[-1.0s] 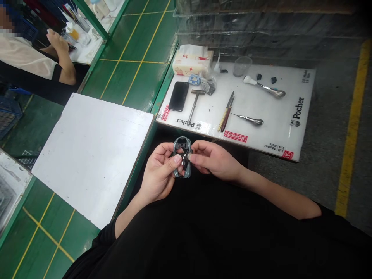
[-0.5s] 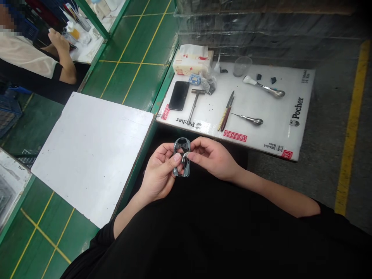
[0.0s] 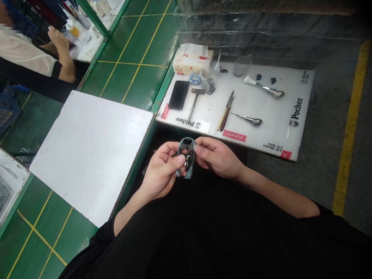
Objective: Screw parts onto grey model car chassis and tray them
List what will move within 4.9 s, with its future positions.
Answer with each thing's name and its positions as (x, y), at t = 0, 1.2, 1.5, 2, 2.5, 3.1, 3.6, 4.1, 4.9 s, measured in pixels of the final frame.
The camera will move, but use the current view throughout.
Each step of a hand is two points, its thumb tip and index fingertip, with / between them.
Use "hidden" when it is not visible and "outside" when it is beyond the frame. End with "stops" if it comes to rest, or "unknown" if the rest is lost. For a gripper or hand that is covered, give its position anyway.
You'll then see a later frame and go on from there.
grey model car chassis: (186, 158) (195, 157) (195, 157) (191, 158) (188, 159) (189, 160) (191, 159) (195, 166) (195, 151)
left hand: (189, 156)/(183, 150) (191, 152)/(188, 150) (188, 150)/(188, 151) (196, 166)/(190, 149) (190, 162)/(188, 147) (189, 160)/(190, 147) (191, 167)/(186, 149) (192, 172)/(193, 159) (196, 160)/(189, 142)
right hand: (191, 147)/(191, 154) (188, 138)/(199, 150) (189, 137)/(196, 148) (184, 142)/(192, 152) (189, 144)/(189, 149) (190, 150)/(194, 150) (188, 170)/(192, 149) (191, 175)/(204, 164) (192, 138)/(194, 140)

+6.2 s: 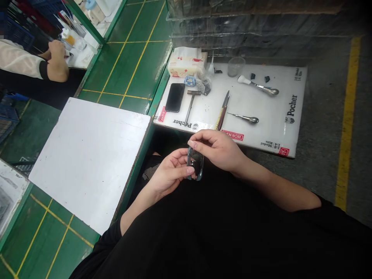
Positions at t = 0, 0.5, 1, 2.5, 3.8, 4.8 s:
grey model car chassis: (195, 162) (187, 158) (187, 160) (186, 162) (184, 158) (185, 160)
left hand: (197, 170)/(195, 154) (189, 165)/(182, 151) (190, 168)/(183, 154) (191, 166)/(183, 155) (186, 159)/(179, 151) (188, 164)/(181, 153)
right hand: (184, 144)/(188, 146) (185, 151)/(197, 157) (186, 153)/(195, 155) (188, 153)/(197, 160) (186, 162)/(190, 169) (188, 159)/(194, 161)

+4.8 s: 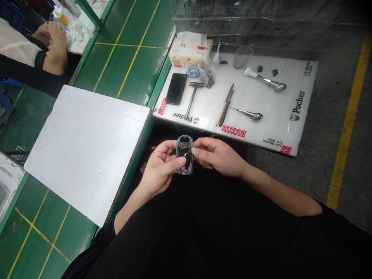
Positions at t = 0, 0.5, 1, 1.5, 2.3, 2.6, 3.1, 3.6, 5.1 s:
grey model car chassis: (185, 155) (186, 155) (186, 157) (180, 154) (165, 147) (154, 159) (150, 165) (147, 171) (148, 172)
flat file with red-brown handle: (227, 107) (227, 107) (227, 107) (227, 107) (226, 106) (239, 90) (192, 153) (172, 162) (172, 168)
left hand: (188, 159)/(181, 147) (190, 160)/(183, 148) (188, 159)/(184, 148) (182, 153)/(184, 143) (158, 141)/(172, 138) (140, 157)/(158, 134) (140, 169)/(143, 136) (141, 177)/(140, 147) (151, 188)/(137, 148)
right hand: (187, 154)/(193, 156) (192, 148)/(198, 154) (193, 143)/(192, 148) (192, 131)/(195, 138) (223, 117)/(227, 105) (234, 103)/(240, 88) (197, 152)/(195, 152) (189, 162)/(176, 162) (192, 169)/(173, 165)

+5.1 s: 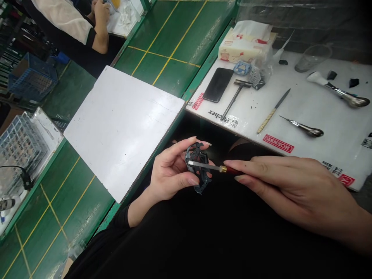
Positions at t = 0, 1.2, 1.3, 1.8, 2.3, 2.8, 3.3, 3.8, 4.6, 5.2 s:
grey model car chassis: (198, 167) (198, 168) (197, 169) (199, 181) (199, 173) (200, 173) (200, 173) (200, 172) (202, 170) (210, 163)
flat file with red-brown handle: (222, 168) (221, 170) (220, 170) (223, 174) (223, 173) (223, 172) (224, 171) (224, 172) (227, 171) (290, 118)
left hand: (197, 184)/(192, 139) (198, 184)/(194, 139) (196, 184)/(193, 139) (188, 182)/(204, 145) (194, 184)/(197, 140) (196, 184)/(198, 139) (199, 182)/(199, 140) (197, 183)/(198, 140) (199, 177)/(197, 139) (225, 162)/(211, 147)
right hand: (242, 176)/(223, 166) (239, 177)/(216, 166) (238, 176)/(216, 167) (242, 178)/(216, 170) (243, 180)/(222, 172) (239, 179)/(221, 171) (240, 179)/(223, 169) (238, 178)/(221, 170) (238, 178)/(223, 172) (269, 129)/(272, 123)

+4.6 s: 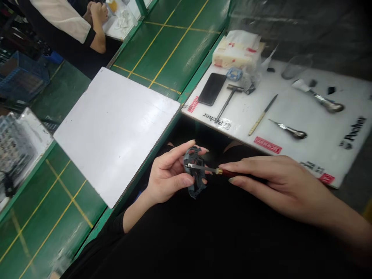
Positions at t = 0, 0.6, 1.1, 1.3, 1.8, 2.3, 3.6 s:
grey model car chassis: (195, 170) (203, 164) (206, 169) (207, 168) (213, 169) (211, 164) (218, 170)
flat file with red-brown handle: (218, 170) (276, 122) (286, 119) stops
left hand: (192, 178)/(190, 141) (217, 163)/(204, 149) (214, 168)/(207, 150) (214, 168)/(207, 148) (217, 169)/(210, 149) (214, 158)/(207, 144) (223, 169)/(216, 149)
right hand: (230, 179)/(215, 173) (258, 132)/(261, 126) (210, 159)/(210, 165) (207, 157)/(210, 162) (213, 158)/(222, 168) (228, 143)/(218, 159) (223, 164)/(231, 172)

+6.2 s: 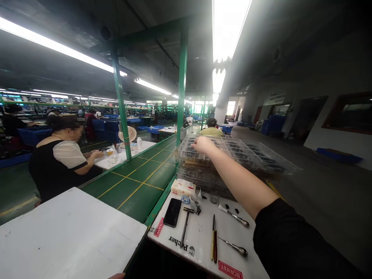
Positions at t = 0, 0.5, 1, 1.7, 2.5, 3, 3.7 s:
grey model car chassis: hidden hidden (178, 238) outside outside outside outside
flat file with red-brown handle: (215, 241) (215, 241) (215, 241) (215, 241) (194, 258) (172, 276) outside
right hand: (189, 147)/(193, 146) (185, 146)/(189, 143) (174, 245)/(170, 228) (207, 248)/(206, 238) unknown

